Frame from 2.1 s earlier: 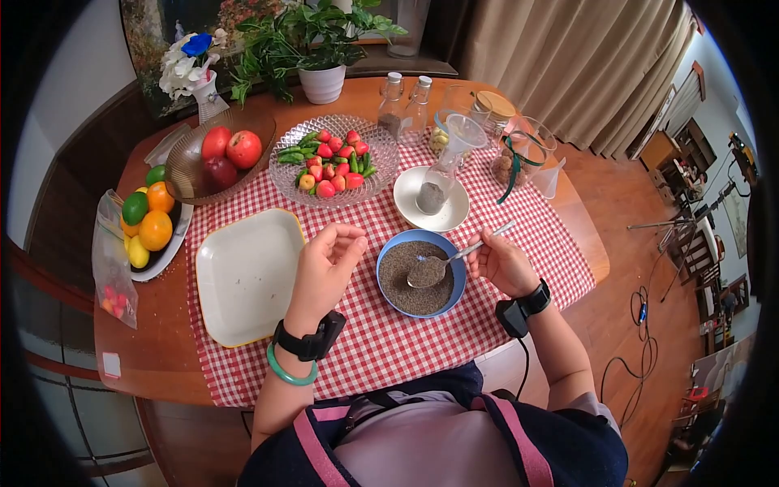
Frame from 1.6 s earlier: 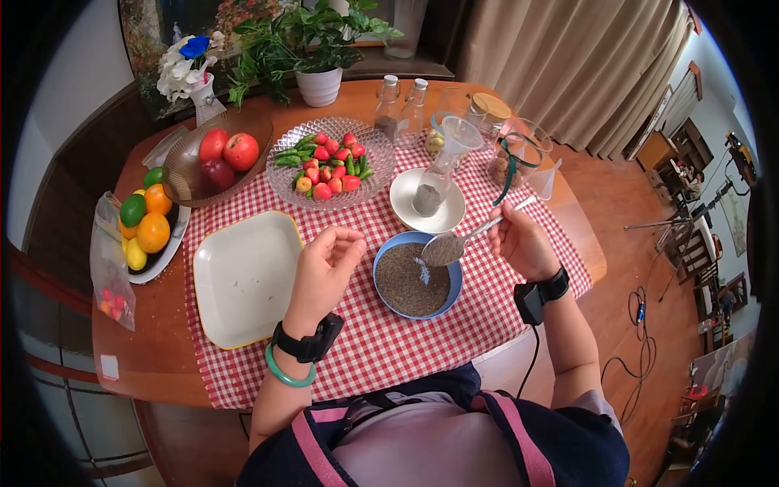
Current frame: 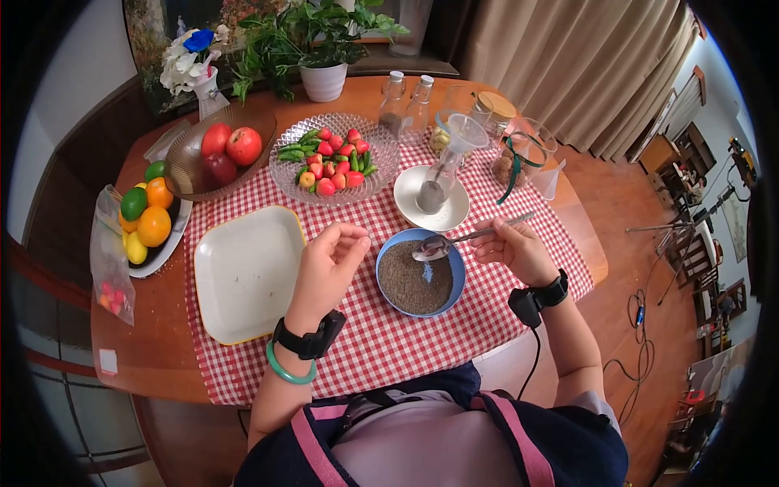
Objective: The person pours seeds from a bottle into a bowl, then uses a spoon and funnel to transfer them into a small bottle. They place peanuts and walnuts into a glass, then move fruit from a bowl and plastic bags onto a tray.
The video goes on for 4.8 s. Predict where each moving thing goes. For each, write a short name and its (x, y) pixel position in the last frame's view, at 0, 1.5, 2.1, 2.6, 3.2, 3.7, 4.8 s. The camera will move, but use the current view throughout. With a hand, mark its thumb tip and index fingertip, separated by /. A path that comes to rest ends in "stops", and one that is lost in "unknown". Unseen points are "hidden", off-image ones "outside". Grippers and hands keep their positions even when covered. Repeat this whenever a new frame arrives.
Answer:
metal spoon: (464, 237) (517, 144) (529, 114) (516, 170) (461, 268) (453, 268) (525, 125)
right hand: (501, 218)/(479, 228) (562, 131)/(540, 134) (567, 100)/(543, 105) (557, 163)/(529, 163) (496, 248)/(476, 258) (493, 243)/(473, 255) (573, 114)/(547, 117)

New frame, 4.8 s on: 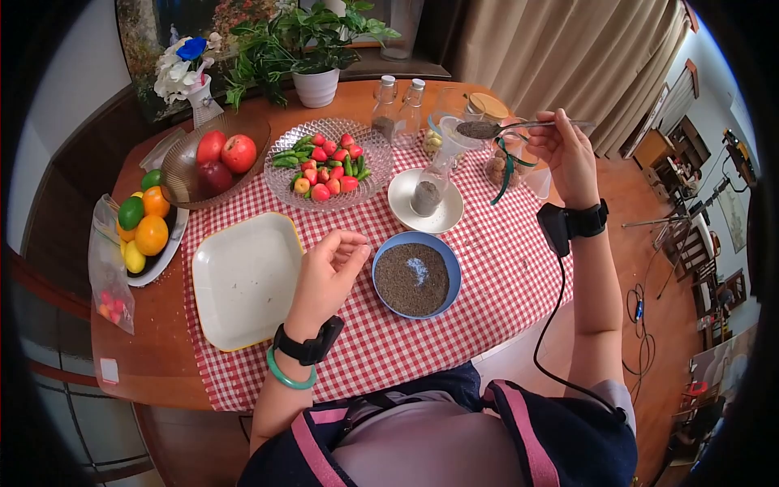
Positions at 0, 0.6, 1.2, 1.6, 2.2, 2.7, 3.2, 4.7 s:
metal spoon: (516, 125) (523, 129) (446, 249) (443, 256) (452, 270) (449, 264) (498, 162) (448, 244)
right hand: (563, 112)/(537, 117) (566, 137)/(537, 131) (484, 236)/(464, 242) (482, 240)/(461, 248) (490, 244)/(471, 255) (492, 234)/(474, 247) (552, 145)/(530, 151) (487, 234)/(464, 239)

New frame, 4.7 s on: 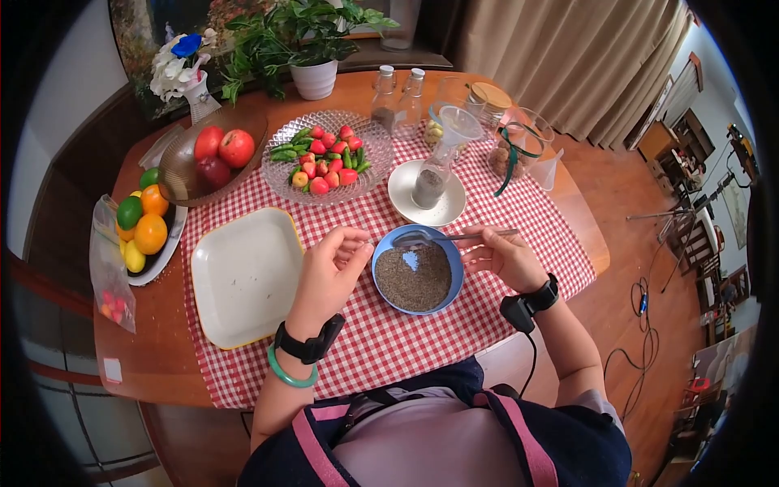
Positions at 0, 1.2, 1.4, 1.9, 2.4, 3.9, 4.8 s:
metal spoon: (450, 237) (449, 260) (454, 254) (506, 146) (513, 115) (466, 235) (450, 261)
right hand: (490, 228)/(466, 232) (493, 231)/(475, 244) (499, 223)/(481, 237) (560, 127)/(539, 133) (567, 97)/(542, 102) (504, 230)/(486, 232) (495, 232)/(479, 246)

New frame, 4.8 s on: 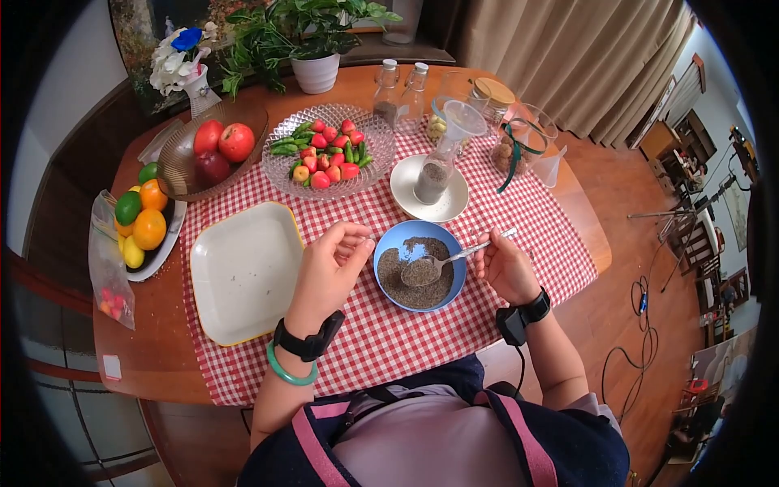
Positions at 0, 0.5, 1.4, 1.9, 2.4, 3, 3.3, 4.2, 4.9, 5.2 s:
metal spoon: (453, 258) (506, 164) (526, 101) (497, 170) (477, 249) (457, 271) (452, 263) (524, 107) (523, 107) (533, 128)
right hand: (499, 229)/(482, 242) (562, 144)/(544, 152) (574, 90)/(546, 95) (547, 162)/(522, 160) (513, 231)/(494, 238) (498, 245)/(478, 257) (500, 235)/(481, 248) (581, 99)/(558, 101) (567, 99)/(539, 98) (589, 130)/(555, 125)

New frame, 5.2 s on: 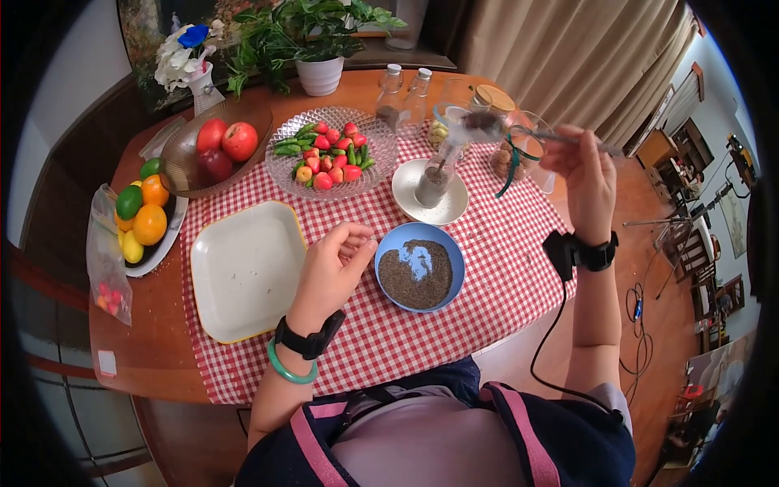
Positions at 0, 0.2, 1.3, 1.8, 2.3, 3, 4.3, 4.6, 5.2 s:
metal spoon: (533, 134) (477, 209) (451, 271) (448, 260) (457, 249) (504, 164) (526, 122) (502, 178) (480, 261)
right hand: (586, 137)/(554, 132) (527, 192)/(502, 198) (491, 243)/(473, 256) (493, 229)/(475, 243) (505, 216)/(487, 230) (557, 138)/(539, 147) (568, 119)/(543, 112) (556, 171)/(529, 170) (510, 254)/(494, 256)

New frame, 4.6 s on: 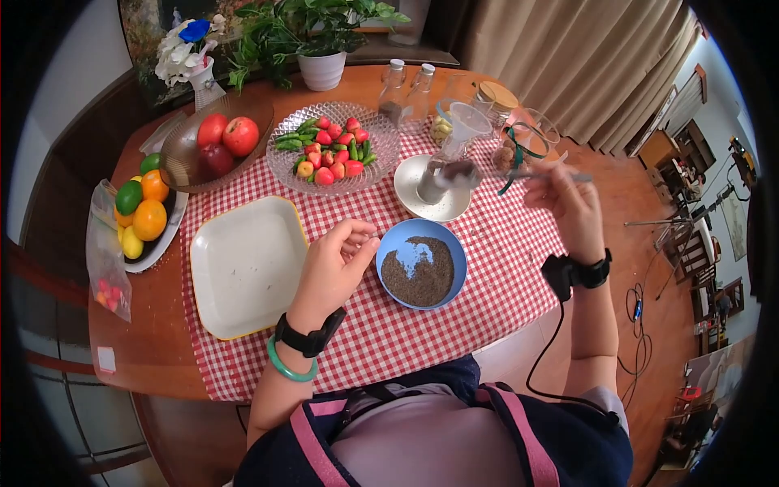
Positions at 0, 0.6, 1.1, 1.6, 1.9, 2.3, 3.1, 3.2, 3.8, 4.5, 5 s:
metal spoon: (506, 175) (483, 259) (464, 265) (459, 266) (460, 261) (504, 182) (521, 111) (524, 108) (532, 107) (450, 246) (454, 262)
right hand: (560, 169)/(533, 167) (514, 252)/(497, 253) (507, 254)/(487, 260) (505, 246)/(485, 255) (511, 235)/(492, 245) (559, 163)/(540, 168) (578, 96)/(555, 100) (579, 93)/(556, 97) (577, 101)/(551, 96) (491, 235)/(469, 240) (500, 245)/(480, 252)

